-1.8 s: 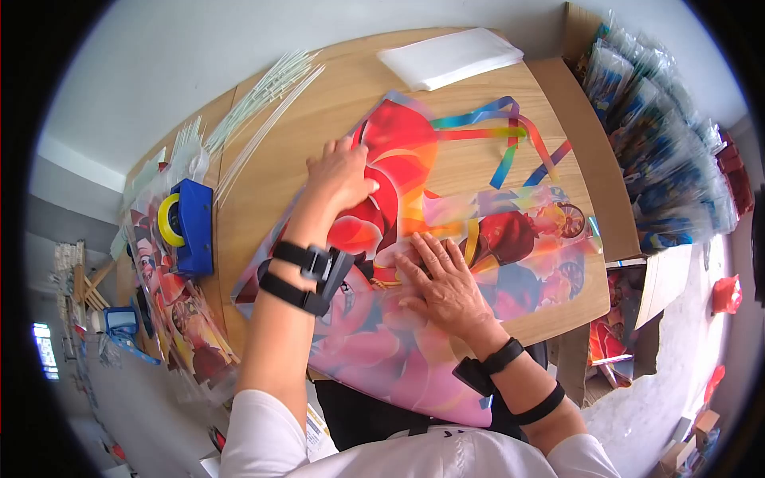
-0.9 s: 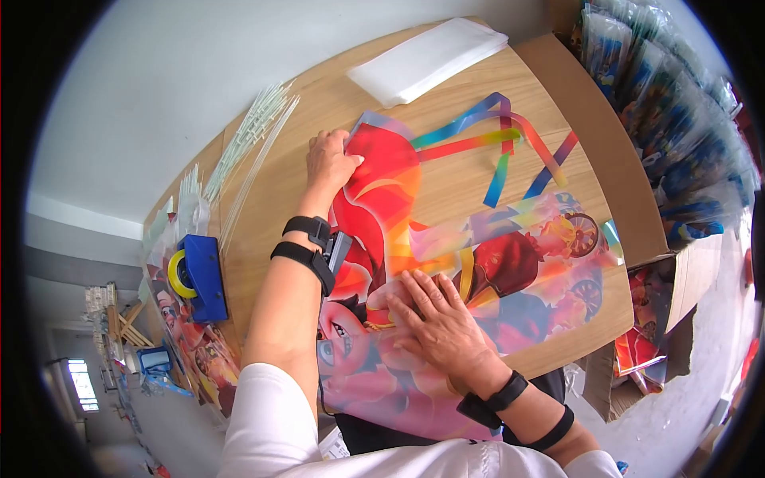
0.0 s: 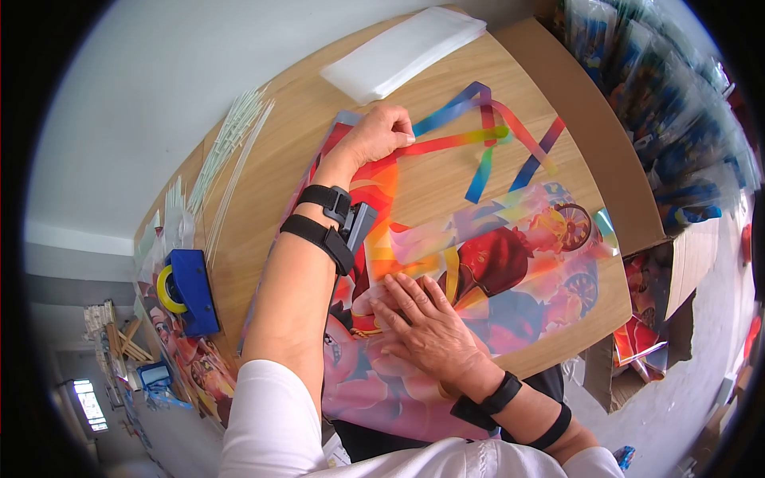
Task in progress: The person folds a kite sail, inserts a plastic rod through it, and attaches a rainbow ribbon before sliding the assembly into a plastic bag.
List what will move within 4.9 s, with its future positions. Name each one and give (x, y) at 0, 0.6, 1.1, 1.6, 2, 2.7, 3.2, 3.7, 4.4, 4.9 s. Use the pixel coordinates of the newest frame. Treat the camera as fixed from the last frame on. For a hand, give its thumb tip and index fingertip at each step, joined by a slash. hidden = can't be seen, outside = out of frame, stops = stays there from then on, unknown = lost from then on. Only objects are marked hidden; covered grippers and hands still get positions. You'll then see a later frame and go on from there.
red cartoon-printed kite sail: hidden hidden hidden (378, 260) (365, 269) (366, 268) (377, 259) (372, 260) (367, 262) (383, 260)
rainbow ribbon with blue tip: (482, 135) (483, 135) (484, 137) (419, 134) (314, 245) (331, 232) (343, 221) (355, 209) (327, 237) (330, 230)
rainbow ribbon with yellow tip: (493, 104) (492, 115) (490, 125) (449, 141) (342, 195) (359, 178) (455, 109) (469, 149) stops
left hand: (411, 142)/(406, 136) (413, 149)/(407, 137) (422, 148)/(417, 136) (382, 149)/(392, 110) (307, 266)/(311, 239) (360, 150)/(347, 147) (455, 62)/(463, 45) (387, 169)/(371, 170) (342, 206)/(332, 205) (421, 124)/(417, 104)

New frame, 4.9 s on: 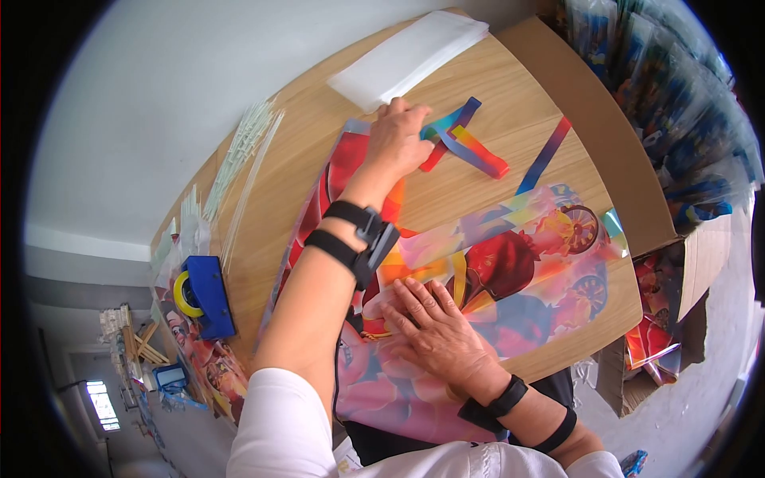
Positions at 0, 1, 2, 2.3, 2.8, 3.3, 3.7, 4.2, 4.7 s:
red cartoon-printed kite sail: (392, 265) hidden hidden (399, 266) (384, 264) (379, 269) (375, 273) (383, 273) (376, 281)
rainbow ribbon with blue tip: (342, 234) (350, 220) stops
rainbow ribbon with yellow tip: (472, 152) (383, 159) (437, 155) (445, 152) (342, 141) (342, 169) (351, 174) (336, 194) (336, 205)
left hand: (426, 130)/(421, 111) (289, 212)/(292, 213) (348, 184)/(334, 155) (437, 137)/(424, 108) (311, 156)/(305, 153) (312, 202)/(307, 199) (332, 183)/(327, 177) (302, 204)/(299, 204) (286, 239)/(290, 236)

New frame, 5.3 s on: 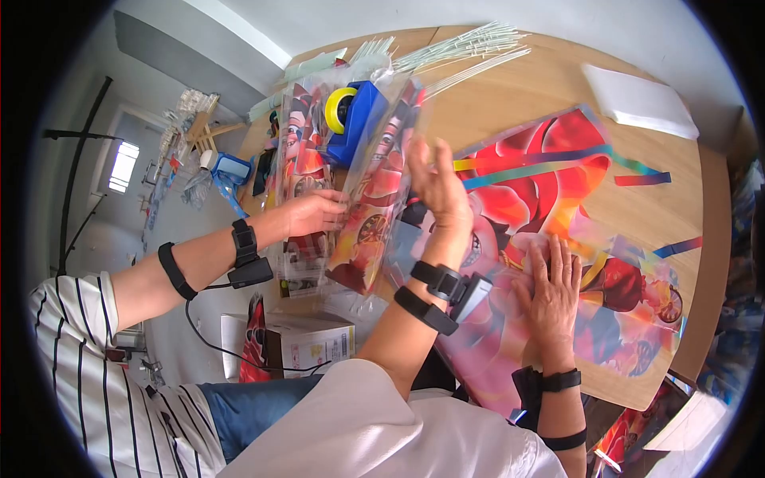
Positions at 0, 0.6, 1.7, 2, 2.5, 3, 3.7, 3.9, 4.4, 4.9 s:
folded kite in clear plastic bag: (377, 191) (377, 191) (384, 195) (387, 215) (394, 224) (375, 213) (347, 201) (307, 180) (273, 175) (266, 168)
left hand: (436, 140)/(422, 136) (339, 130)/(342, 131) (371, 237)/(355, 223) (362, 219)/(366, 227) (382, 252)/(377, 240) (367, 256)/(363, 245) (343, 244)/(333, 242) (298, 220)/(295, 213) (264, 196)/(262, 190) (258, 204)/(254, 205)

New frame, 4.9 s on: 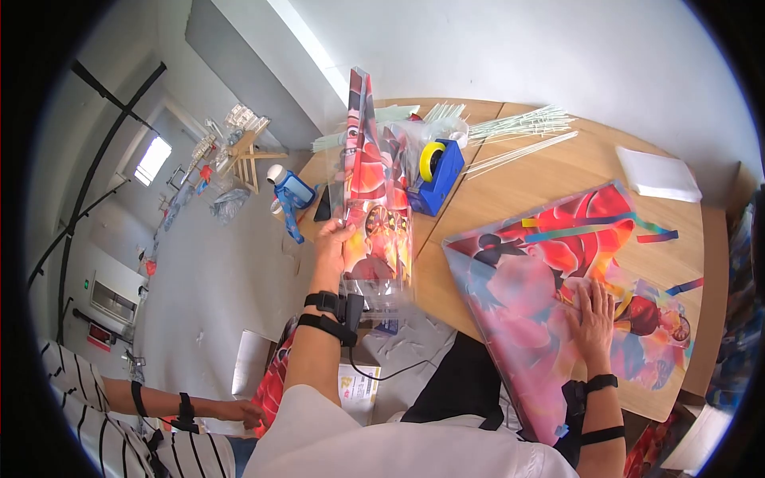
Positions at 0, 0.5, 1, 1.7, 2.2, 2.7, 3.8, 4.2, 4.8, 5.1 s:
folded kite in clear plastic bag: (373, 191) (369, 198) (367, 183) (358, 183) (375, 214) (404, 214) (415, 201) stops
left hand: (350, 224)/(345, 223) (350, 227)/(344, 223) (351, 228)/(349, 226) (344, 229)/(339, 227) (349, 226)/(346, 222) (400, 208)/(395, 189) (551, 213)/(544, 200) (548, 223)/(539, 208) (552, 222)/(548, 205) (556, 216)/(559, 208)

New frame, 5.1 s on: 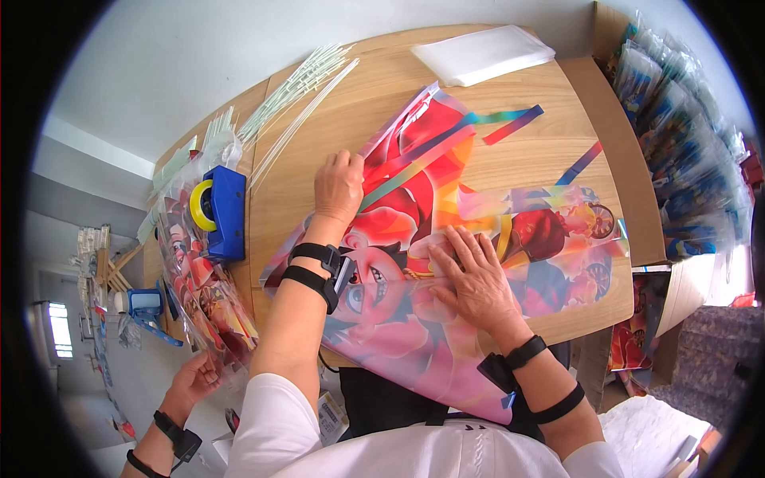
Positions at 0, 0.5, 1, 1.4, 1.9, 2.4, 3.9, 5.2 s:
left hand: (361, 177)/(356, 169) (363, 180)/(347, 166) (365, 180)/(349, 169) (365, 181)/(345, 168) (364, 180)/(348, 168) (360, 187)/(345, 178) (350, 203)/(341, 204) (347, 204)/(326, 186)

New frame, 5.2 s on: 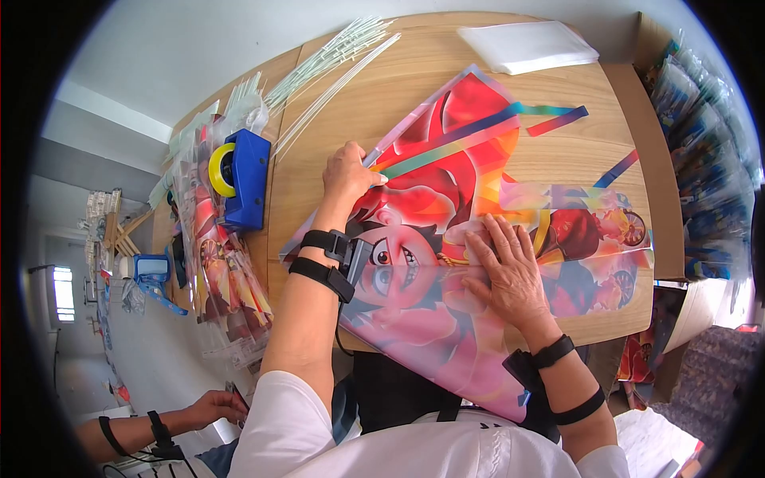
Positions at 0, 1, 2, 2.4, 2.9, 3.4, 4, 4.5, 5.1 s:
red cartoon-printed kite sail: (464, 213) (469, 210) (494, 224) (481, 223) (461, 225) (474, 221) (493, 231) stops
rainbow ribbon with yellow tip: (439, 141) (461, 136) hidden hidden hidden hidden hidden hidden hidden
left hand: (381, 180)/(359, 159) (382, 180)/(374, 170) (396, 221)/(394, 225) (394, 221)/(397, 219) (294, 240)/(289, 233) (455, 194)/(447, 162) (481, 215)/(485, 198) (479, 236)/(487, 206) (478, 226)/(479, 176)
right hand: (468, 279)/(474, 234) (470, 280)/(481, 230) (504, 266)/(513, 238) (487, 263)/(510, 230) (489, 258)/(507, 230) (488, 261)/(509, 231) (493, 258)/(512, 235) (501, 261)/(512, 236) (499, 263)/(509, 237)

